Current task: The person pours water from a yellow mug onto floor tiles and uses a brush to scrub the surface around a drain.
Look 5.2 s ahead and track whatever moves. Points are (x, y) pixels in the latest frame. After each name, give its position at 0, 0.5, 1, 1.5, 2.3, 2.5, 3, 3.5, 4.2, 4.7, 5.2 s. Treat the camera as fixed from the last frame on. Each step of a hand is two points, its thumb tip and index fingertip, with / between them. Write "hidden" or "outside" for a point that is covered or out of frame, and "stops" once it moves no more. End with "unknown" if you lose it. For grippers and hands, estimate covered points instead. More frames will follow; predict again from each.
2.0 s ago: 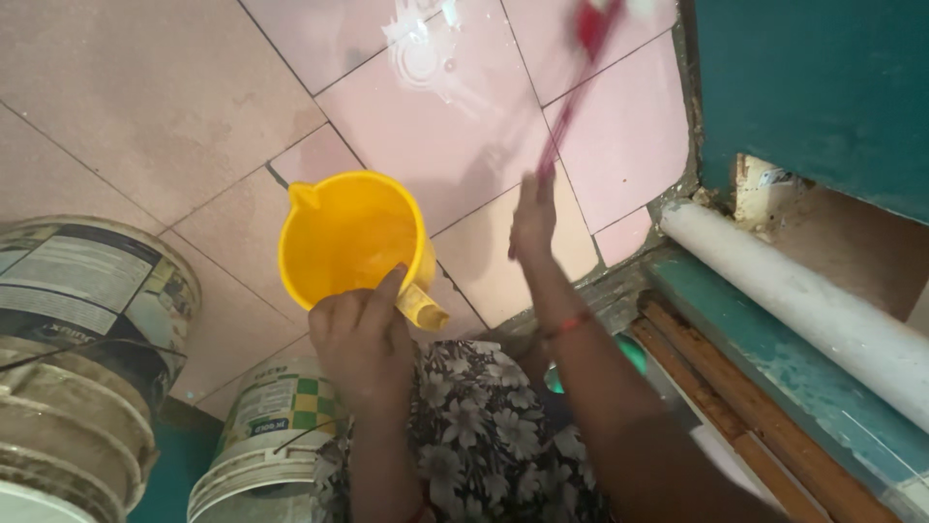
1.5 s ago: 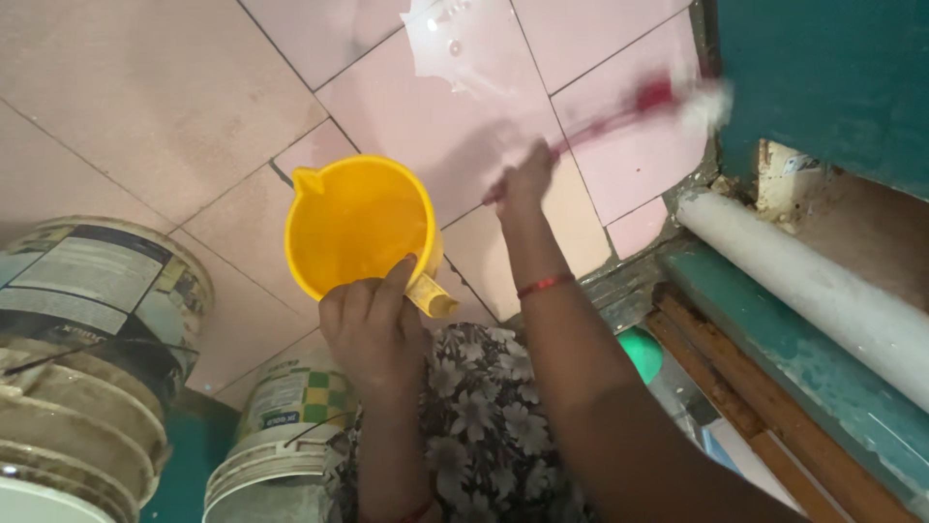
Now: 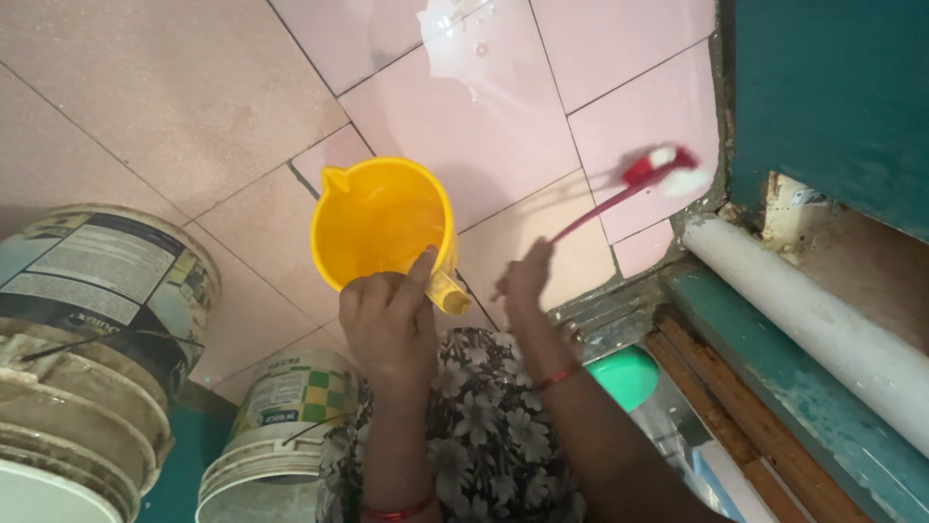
yellow plastic mug: (383, 230) (398, 230) (413, 220) (408, 222) (393, 210) (390, 213) (401, 215) (450, 213) (421, 219) (359, 225) (343, 220)
red long-handled scrub brush: (610, 203) (606, 68) (524, 80) (427, 127) (519, 25) (526, 90) (497, 57) (359, 207) (335, 203) (389, 55) (658, 30)
left hand: (417, 292)/(430, 251) (426, 293)/(441, 249) (440, 290)/(455, 246) (441, 291)/(456, 247) (432, 277)/(442, 232) (431, 278)/(441, 231) (439, 277)/(445, 223) (426, 268)/(418, 199) (392, 277)/(363, 225) (379, 295)/(364, 246) (382, 290)/(372, 246)
right hand: (543, 248)/(536, 250) (569, 157)/(583, 144) (541, 196)/(564, 166) (513, 203)/(525, 170) (528, 144)/(550, 105) (524, 213)/(546, 183) (526, 173)/(548, 137) (491, 240)/(490, 206) (472, 208)/(476, 162) (434, 176)/(439, 134) (615, 145)/(644, 126)

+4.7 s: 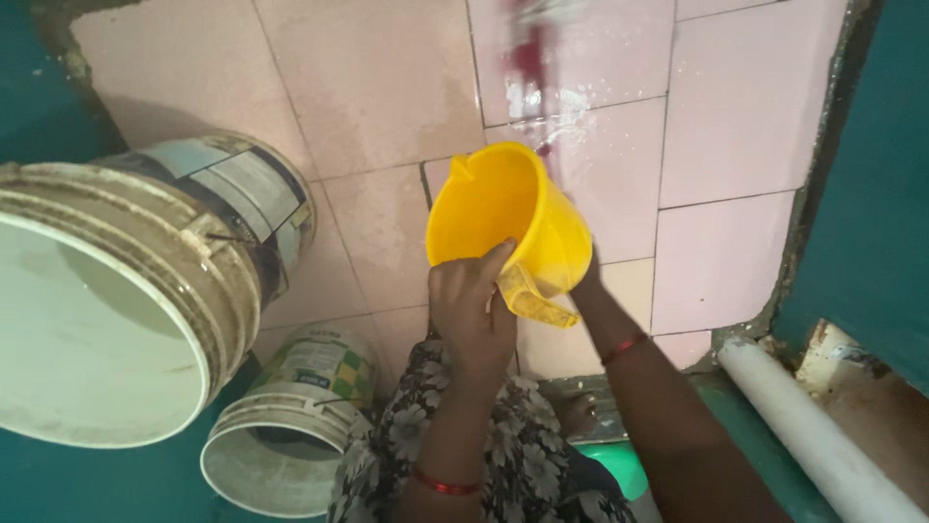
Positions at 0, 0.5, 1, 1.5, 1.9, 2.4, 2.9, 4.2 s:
yellow plastic mug: (508, 227) (491, 219) (509, 223) (516, 225) (513, 224) (498, 220) (505, 224) (532, 221)
red long-handled scrub brush: (536, 109) (752, 168) (623, 150) (534, 172) (621, 195) (733, 228) (754, 131) (851, 73)
left hand: (497, 289)/(509, 244) (494, 287)/(510, 247) (509, 290)/(529, 250) (515, 292)/(536, 255) (514, 291)/(535, 252) (499, 289)/(518, 246) (502, 287)/(518, 247) (522, 287)/(546, 245)
right hand: (533, 216)/(546, 184) (685, 247)/(713, 241) (625, 259)/(651, 232) (565, 287)/(585, 260) (590, 277)/(621, 256) (672, 311)/(684, 287) (696, 229)/(721, 222) (830, 113)/(825, 115)

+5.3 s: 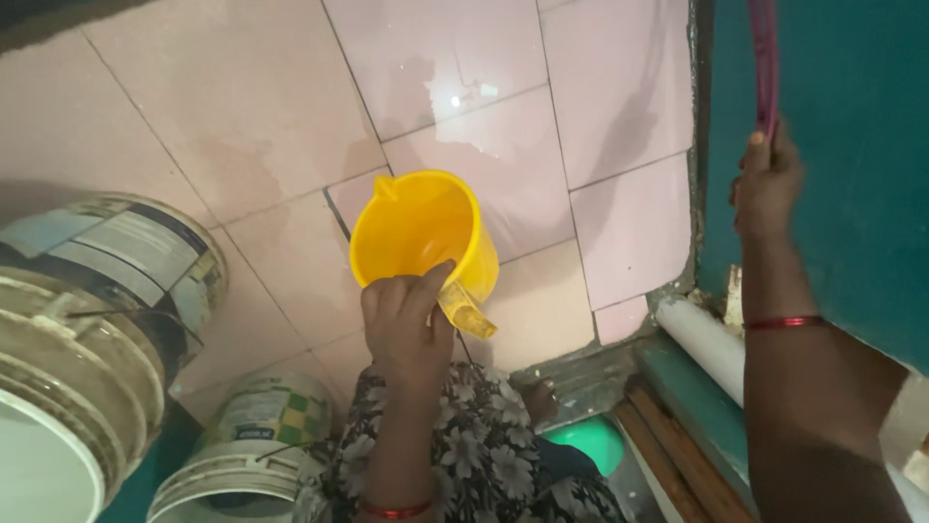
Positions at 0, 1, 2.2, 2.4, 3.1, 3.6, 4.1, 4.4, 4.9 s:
yellow plastic mug: (424, 240) (225, 309) (101, 318) (112, 326) outside (384, 48) (341, 133) (309, 305) outside
red long-handled scrub brush: (764, 51) (759, 249) (594, 238) (585, 234) (568, 232) (576, 235) (545, 241) (541, 248) (547, 240)
left hand: (434, 306)/(445, 263) (291, 378)/(249, 383) (158, 292)/(150, 290) (171, 308)/(165, 308) outside (362, 15)/outside (364, 243)/(381, 201) (309, 314)/(344, 251) outside
right hand: (754, 151)/(753, 140) (784, 341)/(779, 334) (631, 291)/(637, 289) (623, 296)/(628, 289) (617, 286)/(609, 284) (624, 290)/(611, 278) (575, 315)/(572, 291) (564, 327)/(570, 291) (570, 320)/(577, 286)

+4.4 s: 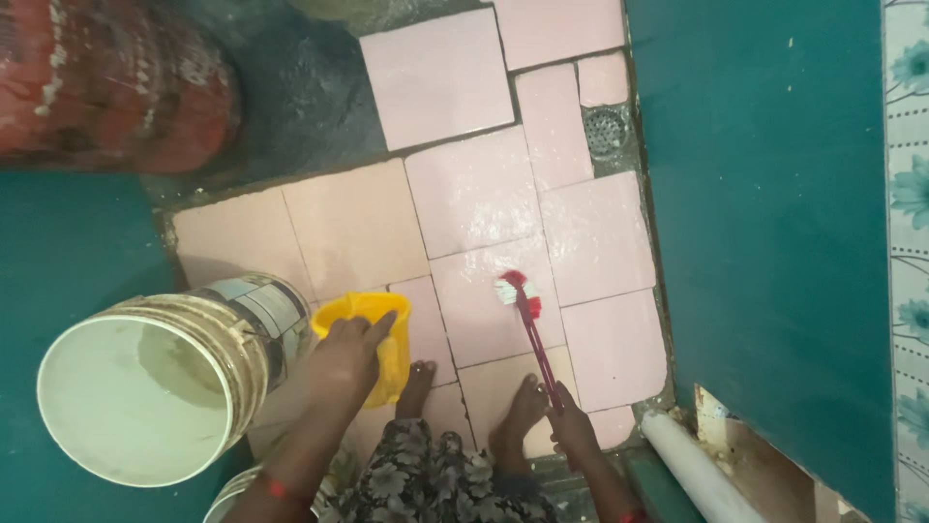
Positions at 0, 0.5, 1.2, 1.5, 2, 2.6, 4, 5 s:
yellow plastic mug: (366, 343) (435, 78) (104, 426) (205, 379) (188, 372) (184, 385) (283, 305) (269, 293)
red long-handled scrub brush: (536, 344) (542, 340) (510, 319) (501, 312) (506, 309) (515, 301) (484, 321) (488, 325)
left hand: (365, 348)/(391, 315) outside (134, 439)/(116, 440) (197, 395)/(188, 383) (230, 369)/(223, 369) (195, 413)/(194, 412) (295, 356)/(299, 342) (263, 341)/(269, 337)
right hand: (549, 410)/(558, 383) (555, 406)/(566, 381) (520, 385)/(535, 354) (507, 383)/(531, 350) (514, 389)/(536, 361) (535, 377)/(549, 352) (524, 395)/(535, 368) (478, 403)/(487, 374)

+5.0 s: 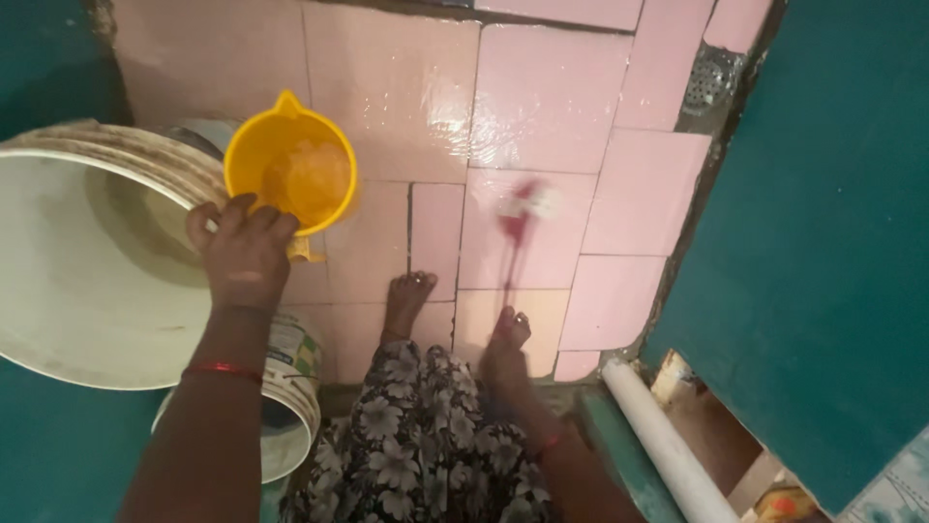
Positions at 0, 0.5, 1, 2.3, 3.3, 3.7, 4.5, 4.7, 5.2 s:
yellow plastic mug: (292, 169) (286, 166) (296, 163) (298, 172) (298, 173) (304, 171) (312, 198) (309, 193) (306, 188)
red long-handled scrub brush: (514, 261) (598, 257) (483, 159) (403, 202) (510, 198) (509, 237) (527, 273) (535, 172) (538, 341)
left hand: (277, 231)/(286, 228) (272, 225)/(278, 229) (278, 219)/(284, 224) (274, 228)/(287, 229) (278, 242)/(281, 231) (280, 225)/(285, 229) (285, 249)/(286, 246) stops
right hand: (484, 337)/(502, 311) (556, 292)/(566, 286) (498, 236)/(512, 217) (435, 273)/(452, 244) (500, 288)/(513, 267) (476, 300)/(493, 291) (473, 313)/(491, 301) (502, 245)/(513, 241) (482, 353)/(499, 326)

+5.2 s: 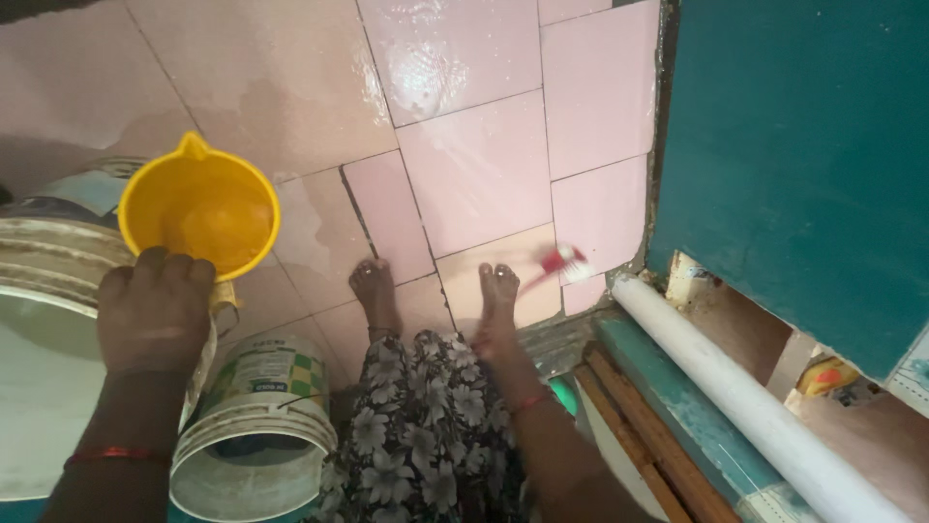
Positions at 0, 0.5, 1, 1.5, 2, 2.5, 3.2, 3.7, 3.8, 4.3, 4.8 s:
red long-handled scrub brush: (528, 285) (540, 162) (586, 181) (578, 273) (369, 178) (467, 211) (431, 196) (574, 176) (571, 236) (516, 88) (354, 142)
left hand: (198, 287)/(200, 280) (200, 287)/(203, 281) (194, 284)/(193, 283) (214, 300)/(203, 280) (224, 284)/(219, 267) (215, 277)/(220, 272) (219, 281)/(222, 275) (216, 282)/(216, 276) (217, 283)/(216, 276) (213, 284)/(213, 274) (206, 278)/(207, 273)
right hand: (475, 315)/(484, 282) (519, 227)/(526, 228) (559, 200)/(550, 198) (552, 275)/(535, 287) (430, 253)/(441, 240) (455, 277)/(466, 268) (429, 270)/(444, 251) (523, 218)/(529, 211) (513, 251)/(518, 243) (519, 170)/(540, 157) (441, 200)/(444, 167)

